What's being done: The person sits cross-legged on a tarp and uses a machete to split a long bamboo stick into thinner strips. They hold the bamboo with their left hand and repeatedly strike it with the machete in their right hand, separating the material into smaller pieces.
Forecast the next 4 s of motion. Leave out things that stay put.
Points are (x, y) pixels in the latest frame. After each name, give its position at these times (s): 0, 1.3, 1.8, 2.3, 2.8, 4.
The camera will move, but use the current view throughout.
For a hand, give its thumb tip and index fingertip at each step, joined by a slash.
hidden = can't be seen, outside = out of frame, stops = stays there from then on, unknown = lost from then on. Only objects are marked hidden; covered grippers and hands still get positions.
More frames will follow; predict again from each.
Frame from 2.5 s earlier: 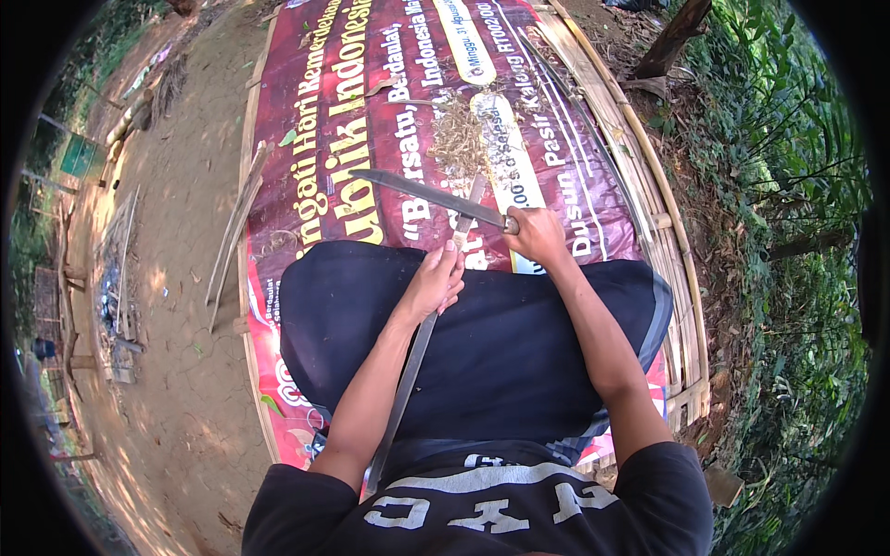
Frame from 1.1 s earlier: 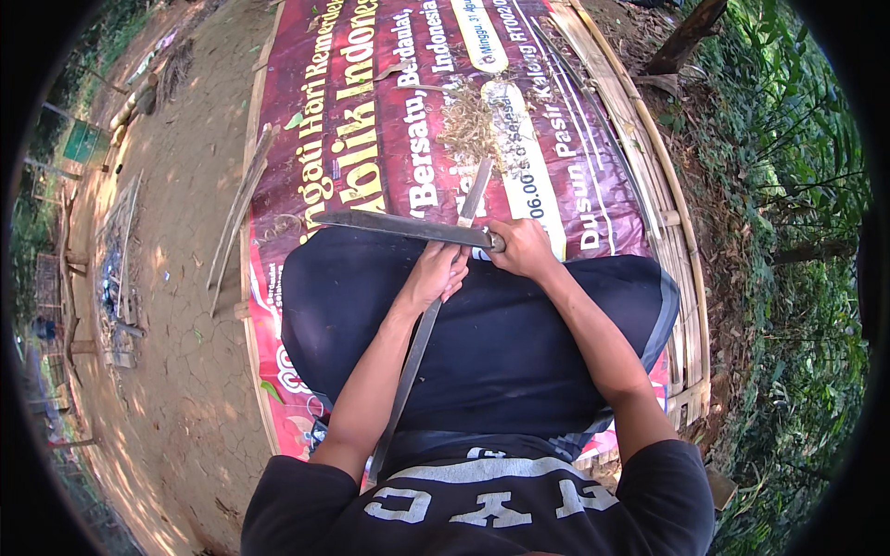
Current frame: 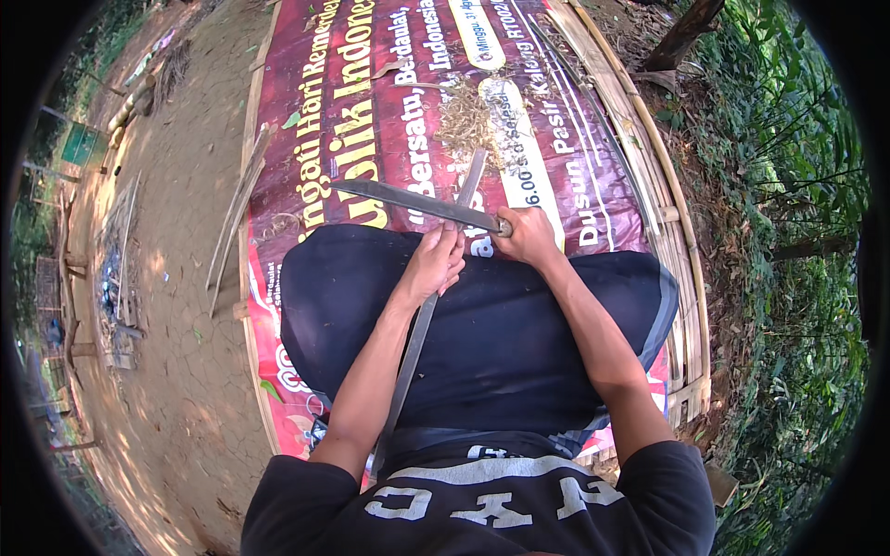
machete: (428, 206) (427, 212) (425, 209) (421, 211) (434, 201) (484, 142)
long bamboo strip: (428, 306) (431, 310) (430, 310) (430, 314) (432, 315) (438, 321)
left hand: (452, 218)/(461, 248) (453, 223)/(468, 245) (451, 217)/(465, 246) (454, 219)/(467, 248) (457, 220)/(465, 245) (471, 224)/(482, 244)
right hand: (492, 229)/(499, 221) (492, 229)/(503, 224) (492, 228)/(498, 222) (489, 232)/(494, 224) (499, 222)/(506, 219) (488, 203)/(496, 220)

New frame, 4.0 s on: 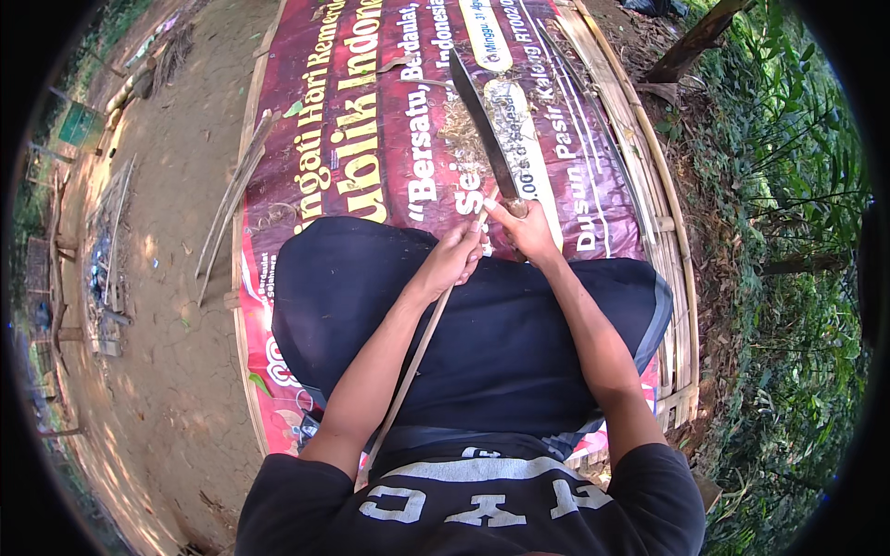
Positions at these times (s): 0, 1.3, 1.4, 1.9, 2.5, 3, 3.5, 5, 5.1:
machete: (491, 142) (420, 218) (454, 180) (416, 220) (411, 227) (428, 209) (554, 144) (456, 184) (451, 188)
long bamboo strip: (435, 318) (431, 299) (426, 297) (437, 297) stops
left hand: (474, 222)/(483, 243) (453, 217)/(456, 245) (448, 217)/(451, 245) (463, 221)/(464, 246) (465, 222)/(464, 249) (463, 221)/(463, 248) (470, 218)/(477, 245) (466, 232)/(465, 240) (465, 233)/(464, 240)
right hand: (491, 203)/(498, 220) (489, 234)/(494, 224) (510, 214)/(515, 208) (485, 238)/(491, 229) (496, 233)/(499, 222) (504, 226)/(509, 219) (535, 185)/(539, 204) (516, 217)/(521, 213) (514, 220)/(519, 216)

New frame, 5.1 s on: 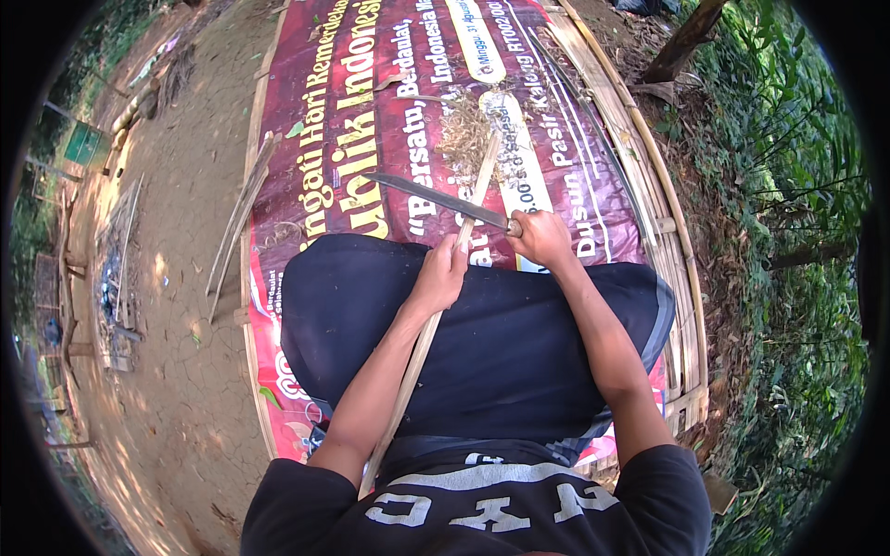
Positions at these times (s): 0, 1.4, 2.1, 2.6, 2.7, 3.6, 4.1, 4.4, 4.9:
machete: (449, 202) (489, 174) (452, 210) (437, 222) (445, 223) (443, 217) (482, 174) (431, 228) (446, 210)
right hand: (513, 230)/(518, 226) (529, 210)/(536, 210) (514, 226)/(519, 224) (503, 240)/(508, 234) (505, 234)/(511, 228) (507, 230)/(512, 223) (526, 210)/(533, 208) (503, 237)/(507, 232) (510, 225)/(516, 221)

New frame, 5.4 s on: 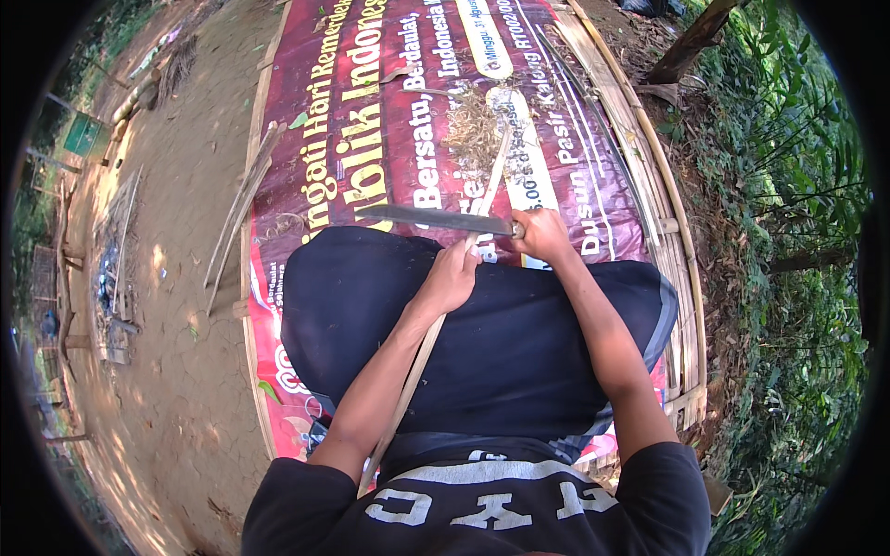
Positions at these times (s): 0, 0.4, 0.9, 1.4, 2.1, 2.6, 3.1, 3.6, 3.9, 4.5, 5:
machete: (448, 220) (451, 217) (465, 184) (459, 222) (439, 235) (459, 203) (560, 153) (509, 148) (438, 197) (453, 185) (475, 169)
long bamboo strip: (446, 302) (445, 305) (442, 300) (442, 307) (448, 303) (451, 305) (450, 290) (452, 280) (441, 284) (444, 297) (445, 291)
left hand: (474, 247)/(475, 255) (473, 250)/(473, 256) (468, 240)/(467, 253) (477, 253)/(478, 263) (477, 247)/(485, 260) (483, 244)/(486, 258) (476, 240)/(483, 257) (466, 229)/(480, 246) (455, 224)/(467, 253) (469, 243)/(469, 269) (465, 235)/(468, 259)
right hand: (513, 227)/(517, 222) (518, 224)/(521, 222) (516, 216)/(529, 213) (521, 228)/(526, 220) (511, 242)/(519, 234) (517, 226)/(525, 222) (590, 196)/(595, 198) (525, 201)/(543, 213) (486, 235)/(510, 235) (500, 217)/(524, 220) (508, 201)/(533, 211)

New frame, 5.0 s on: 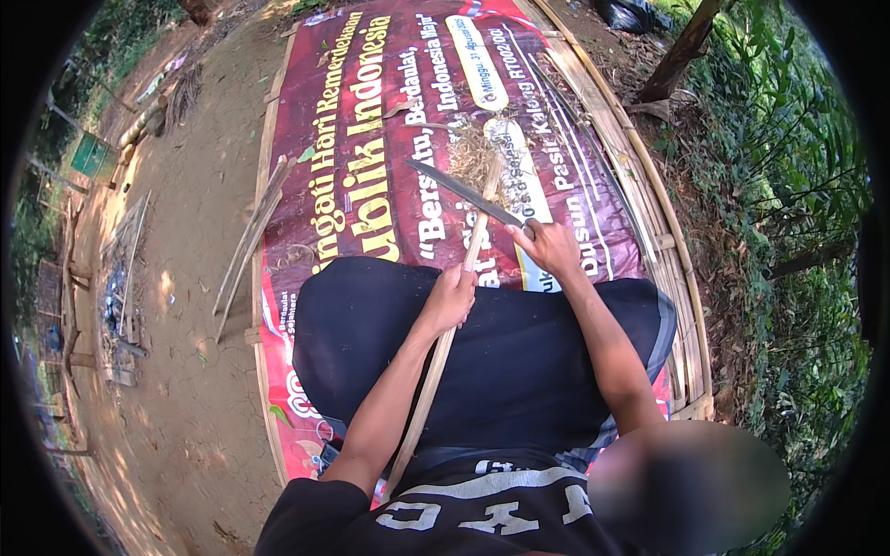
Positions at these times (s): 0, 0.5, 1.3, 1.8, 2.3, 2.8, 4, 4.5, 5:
machete: (477, 200) (515, 185) (524, 167) (516, 165) (484, 175) (455, 211) (437, 234) (490, 190) (419, 268)
long bamboo strip: (452, 317) (456, 305) (444, 305) (446, 319) (446, 294) (443, 289) (443, 300) (453, 308) (451, 298)
left hand: (470, 263)/(473, 286) (474, 262)/(480, 286) (453, 249)/(475, 257) (468, 261)/(474, 277) (445, 268)/(462, 277) (451, 276)/(467, 287) (459, 278)/(456, 285) (469, 294)/(464, 301) (455, 272)/(467, 287)
right hand: (510, 230)/(534, 238) (537, 213)/(549, 231) (542, 204)/(539, 237) (538, 205)/(536, 237) (518, 220)/(526, 241) (495, 243)/(507, 254) (483, 262)/(506, 263) (520, 222)/(539, 239) (470, 285)/(494, 285)

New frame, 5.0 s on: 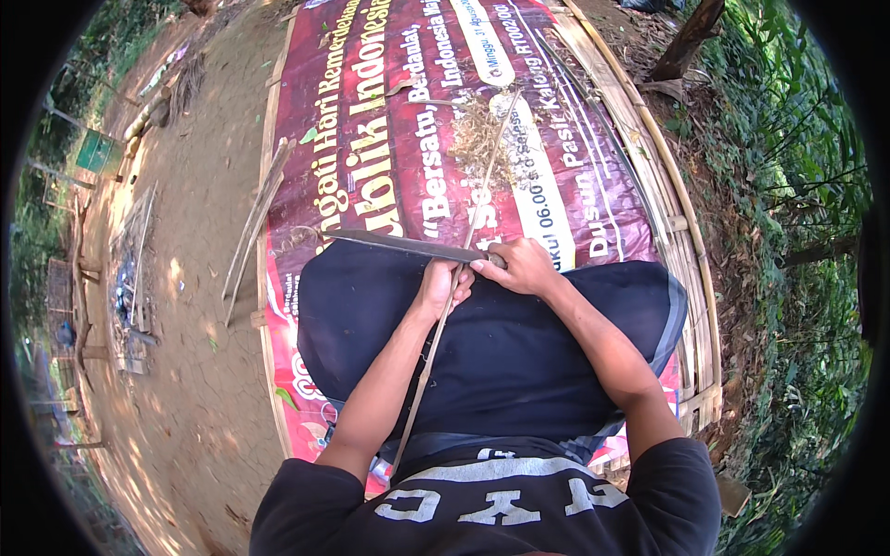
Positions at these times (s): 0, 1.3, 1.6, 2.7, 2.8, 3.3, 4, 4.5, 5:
machete: (421, 247) (440, 241) (433, 244) (426, 245) (425, 247) (427, 245) (523, 166) (419, 251) (434, 236)
left hand: (460, 251)/(472, 266) (463, 242)/(462, 268) (451, 241)/(451, 271) (460, 255)/(463, 271) (460, 251)/(461, 272) (464, 251)/(460, 272) (464, 248)/(472, 244) (471, 263)/(474, 275) (466, 255)/(467, 267)
right hand: (474, 264)/(499, 264) (496, 256)/(518, 244) (484, 261)/(512, 249) (481, 260)/(508, 251) (482, 261)/(509, 252) (482, 261)/(502, 246) (542, 192)/(552, 214) (475, 267)/(502, 261) (485, 252)/(507, 240)

